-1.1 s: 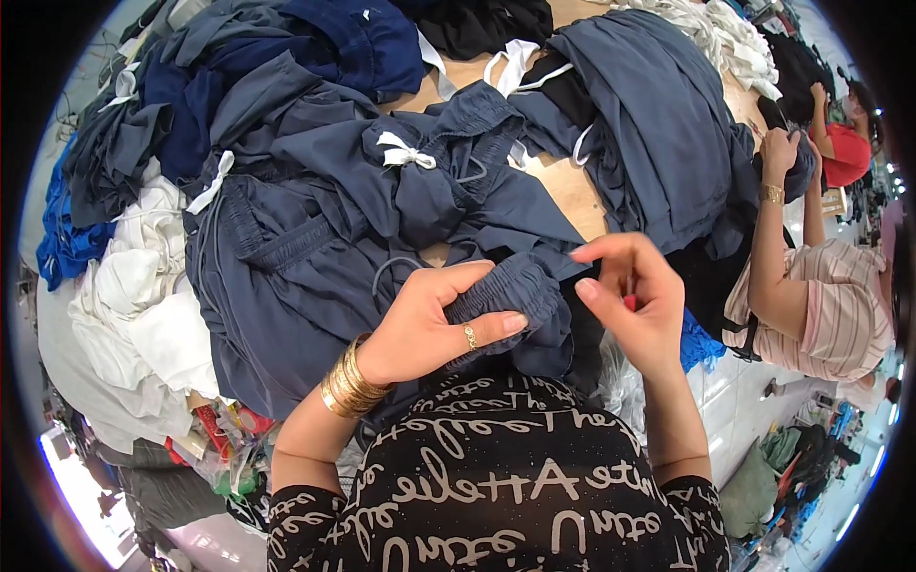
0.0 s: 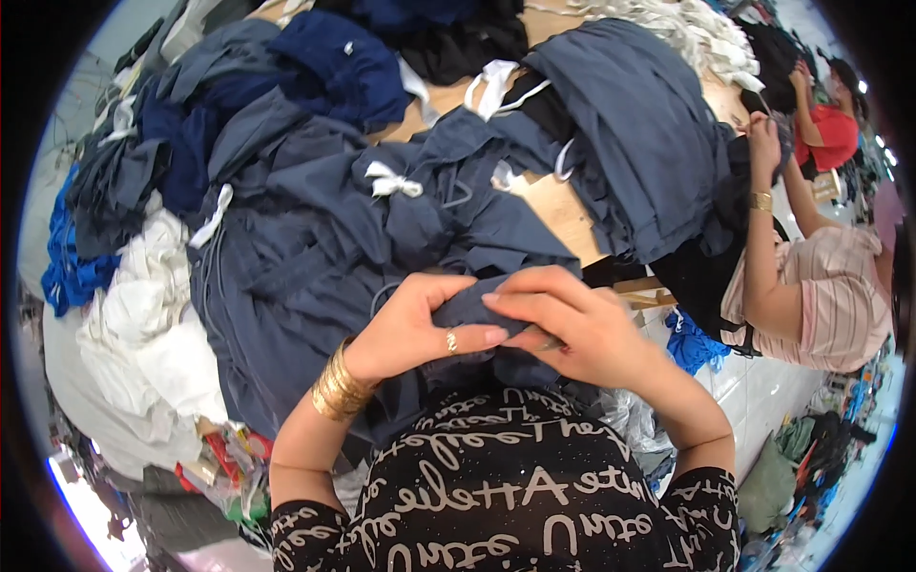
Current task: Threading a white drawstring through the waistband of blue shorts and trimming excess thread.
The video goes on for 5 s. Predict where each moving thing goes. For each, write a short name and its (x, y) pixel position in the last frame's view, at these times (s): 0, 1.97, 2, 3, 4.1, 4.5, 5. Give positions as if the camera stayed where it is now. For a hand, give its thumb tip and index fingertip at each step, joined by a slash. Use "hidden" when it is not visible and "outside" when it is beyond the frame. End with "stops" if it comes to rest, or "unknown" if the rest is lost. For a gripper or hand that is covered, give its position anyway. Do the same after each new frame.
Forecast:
slate-blue shorts: (487, 326) (482, 325) (480, 322) (472, 347) (486, 351) stops
red-handled thread snips: (551, 343) (581, 359) (563, 380) (525, 345) (527, 324) stops
left hand: (503, 335)/(499, 313) (460, 317)/(468, 288) (452, 305)/(464, 275) (478, 344)/(472, 325) (481, 342)/(485, 322) (481, 340)/(485, 323) (490, 340)/(481, 324)
right hand: (516, 345)/(503, 301) (544, 316)/(547, 295) (539, 334)/(533, 315) (493, 359)/(498, 396) (531, 335)/(547, 318) (532, 337)/(545, 316) (522, 339)/(541, 320)

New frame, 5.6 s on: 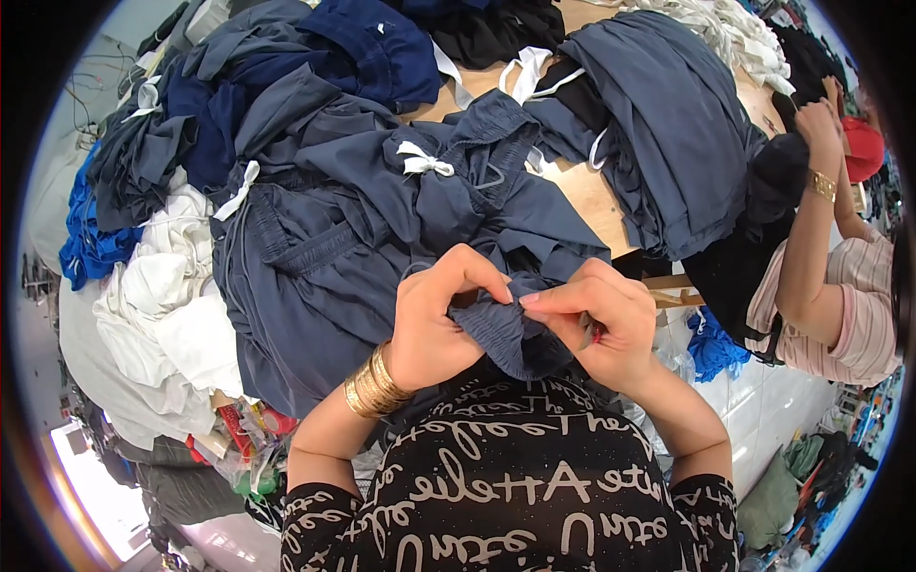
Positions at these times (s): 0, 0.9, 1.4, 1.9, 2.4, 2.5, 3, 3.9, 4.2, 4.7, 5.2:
slate-blue shorts: (510, 337) (462, 292) (508, 311) (518, 323) (506, 331) (503, 332) (503, 328) (507, 319) (510, 323) (501, 320) (451, 307)
red-handled thread snips: (590, 330) (588, 300) (602, 274) (614, 249) (567, 330) (563, 335) (561, 329) (604, 315) (571, 319) (656, 230) hidden
left hand: (514, 312)/(493, 292) (405, 230)/(376, 235) (404, 297)/(425, 280) (503, 308)/(505, 308) (506, 295)/(503, 309) (505, 295)/(502, 308) (505, 295)/(497, 303) (500, 278)/(495, 300) (508, 278)/(499, 296) (496, 290)/(495, 291) (400, 270)/(407, 268)
right hand: (533, 316)/(535, 296) (529, 313)/(540, 280) (609, 271)/(620, 269) (589, 260)/(585, 230) (542, 344)/(557, 334) (541, 344)/(560, 337) (540, 338)/(560, 337) (551, 303)/(556, 282) (538, 302)/(539, 294) (639, 224)/(633, 227) (821, 314)/(811, 293)

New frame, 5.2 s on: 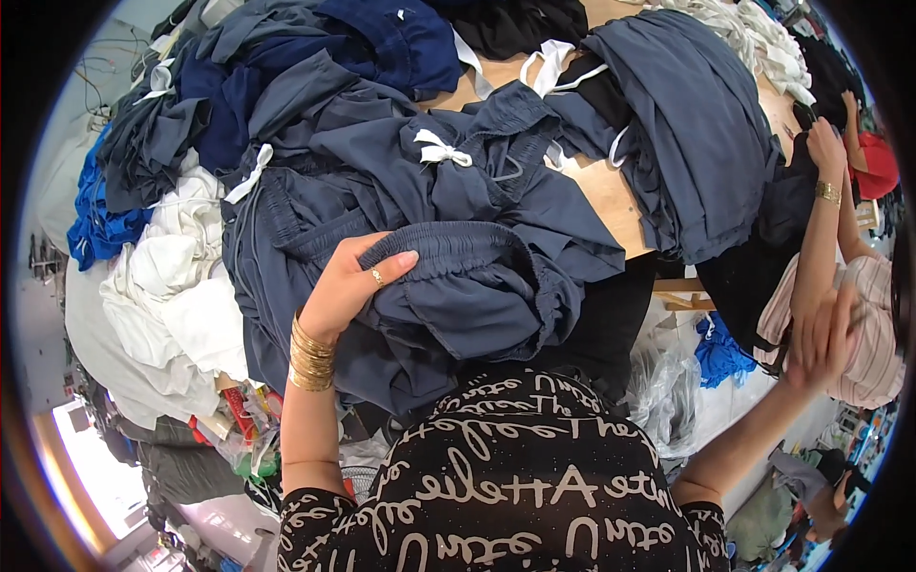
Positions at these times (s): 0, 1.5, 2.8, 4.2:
slate-blue shorts: (465, 297) (478, 318) (528, 304) (484, 290)
red-handled thread snips: hidden (540, 318) (694, 262) hidden
left hand: (416, 258)/(422, 256) (484, 289)/(459, 272) (463, 260)/(454, 251) (441, 232)/(433, 219)
right hand: (831, 329)/(822, 307) (526, 304)/(519, 278) (670, 252)/(665, 242) (494, 252)/(499, 239)

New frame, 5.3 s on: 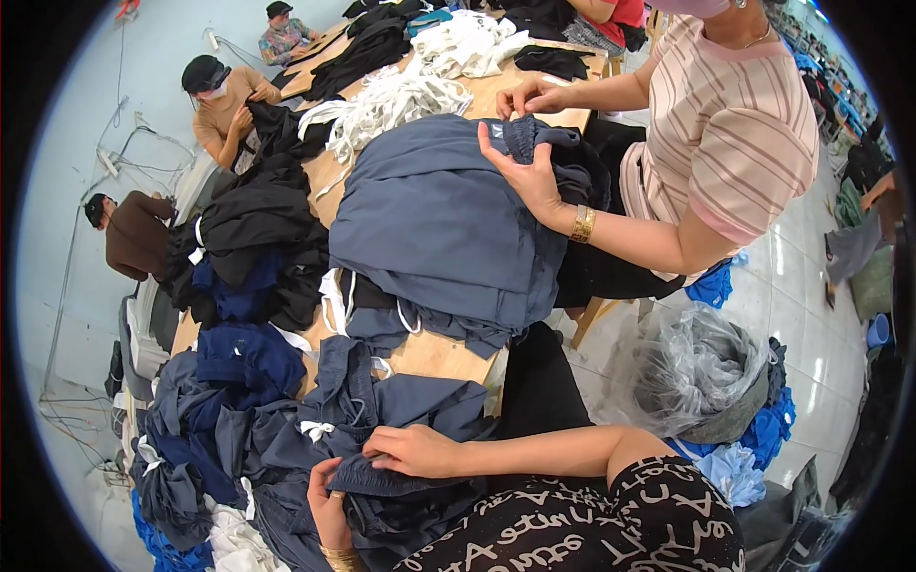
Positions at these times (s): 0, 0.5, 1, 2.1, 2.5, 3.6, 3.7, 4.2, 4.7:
slate-blue shorts: (389, 493) (397, 497) (388, 496) (397, 494) (426, 490) (427, 488) (426, 488) (425, 490) (419, 495)
red-handled thread snips: hidden hidden (402, 465) (396, 416) (427, 448) (421, 452) (420, 452) (419, 450) (428, 468)
left hand: (348, 480)/(337, 461) (354, 482)/(346, 458) (363, 480)/(356, 457) (357, 477)/(344, 453) (407, 462)/(396, 446) (395, 445)/(401, 452) (396, 444)/(401, 452) (394, 446)/(401, 453) (377, 453)/(383, 460)
right hand: (383, 466)/(379, 456) (382, 447)/(384, 443) (390, 467)/(387, 459) (384, 436)/(392, 435) (425, 455)/(422, 445) (421, 458)/(432, 446) (419, 457)/(431, 446) (419, 456)/(430, 446) (431, 478)/(422, 457)

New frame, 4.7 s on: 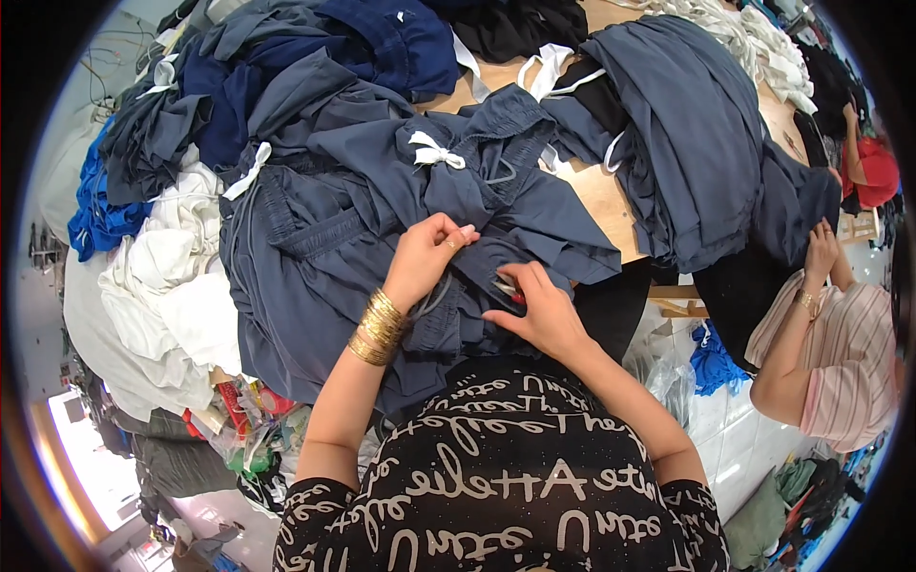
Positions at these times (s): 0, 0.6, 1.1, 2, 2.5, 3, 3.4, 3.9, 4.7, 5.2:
slate-blue shorts: (472, 307) (579, 296) (582, 321) (527, 332) (530, 307) (558, 308) (584, 316) (591, 301) (597, 297) (600, 298)
red-handled thread snips: (510, 289) (672, 225) (695, 268) (642, 297) (634, 242) (672, 258) (701, 288) (688, 263) (707, 262) (714, 267)
left hand: (468, 230)/(463, 241) (526, 283)/(546, 264) (595, 237)/(602, 256) (566, 278)/(579, 277) (565, 252)/(549, 266) (581, 271)/(534, 281) (589, 286)/(552, 282) (568, 239)/(579, 231) (535, 188)/(567, 203) (541, 210)/(567, 214)
right hand: (502, 301)/(513, 274) (634, 234)/(632, 231) (659, 241)/(675, 225) (600, 280)/(604, 270) (591, 250)/(591, 217) (628, 309)/(628, 293) (660, 337)/(652, 321) (644, 297)/(638, 277) (666, 298)/(642, 254) (680, 288)/(651, 256)

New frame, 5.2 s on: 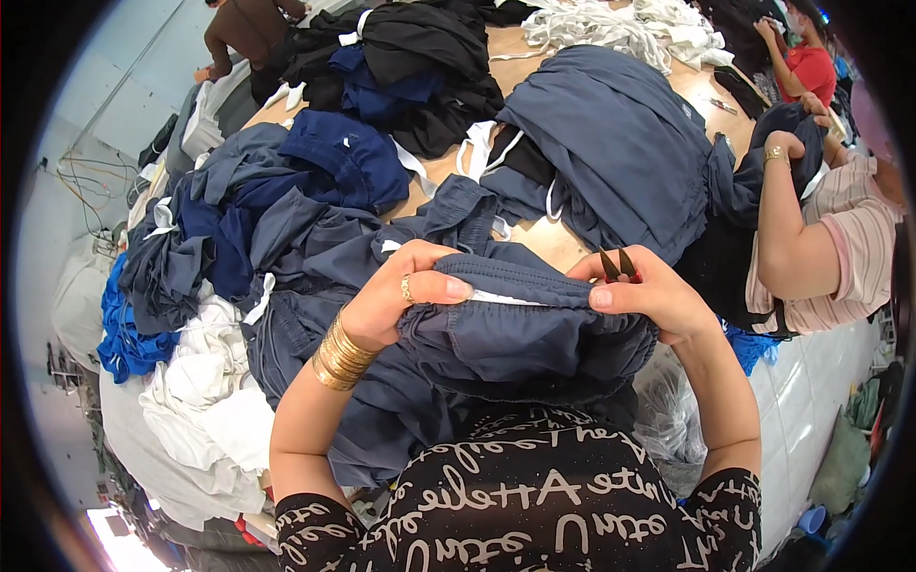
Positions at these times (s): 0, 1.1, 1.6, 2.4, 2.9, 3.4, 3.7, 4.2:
slate-blue shorts: (518, 332) (475, 314) (490, 321) (504, 318) (518, 308) (528, 308) (530, 312) (532, 320)
red-handled thread snips: (620, 269) (537, 338) (586, 262) (588, 244) (619, 295) (768, 289) (761, 281) (629, 341)
left hand: (454, 285)/(483, 280) (477, 252)/(495, 257) (471, 256)/(483, 267) (478, 253)/(492, 261) (491, 236)/(502, 255) (497, 244)/(505, 260) (493, 249)/(500, 265) (519, 252)/(534, 259)
right hand: (585, 300)/(569, 283) (498, 331)/(530, 306) (546, 268)/(550, 261) (547, 249)/(553, 244) (593, 279)/(592, 269) (748, 285)/(746, 304) (739, 268)/(738, 285) (596, 327)/(595, 333)

